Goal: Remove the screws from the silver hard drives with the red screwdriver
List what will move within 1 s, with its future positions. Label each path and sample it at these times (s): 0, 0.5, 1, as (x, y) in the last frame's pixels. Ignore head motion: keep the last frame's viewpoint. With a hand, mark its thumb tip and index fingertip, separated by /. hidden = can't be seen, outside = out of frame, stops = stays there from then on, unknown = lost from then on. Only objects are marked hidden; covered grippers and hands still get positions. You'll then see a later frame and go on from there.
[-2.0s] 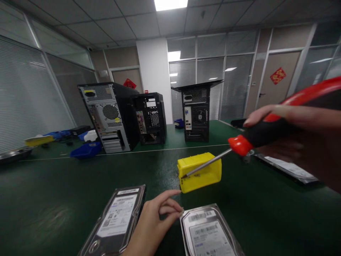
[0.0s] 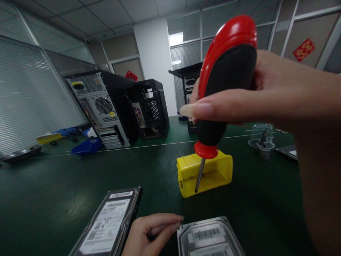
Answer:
red and black screwdriver: (220, 103) (181, 150) (172, 164)
left hand: (178, 224)/(185, 220) (180, 228)/(184, 229) unknown

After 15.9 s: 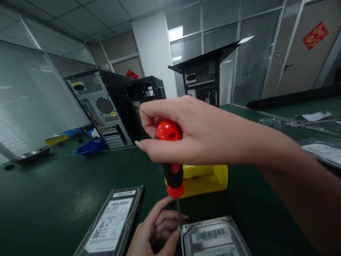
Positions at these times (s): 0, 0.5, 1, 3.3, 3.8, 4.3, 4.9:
red and black screwdriver: (173, 169) (171, 175) (164, 182) (150, 184) (159, 169) (153, 174) (158, 172)
left hand: (185, 232)/(177, 198) (181, 226)/(171, 195) (185, 225)/(170, 198) (181, 229)/(188, 228) (186, 227)/(187, 231) (184, 226)/(186, 233) (185, 228)/(190, 229)
right hand: (141, 151)/(156, 147) (147, 154)/(142, 153) (126, 166)/(140, 171) unknown

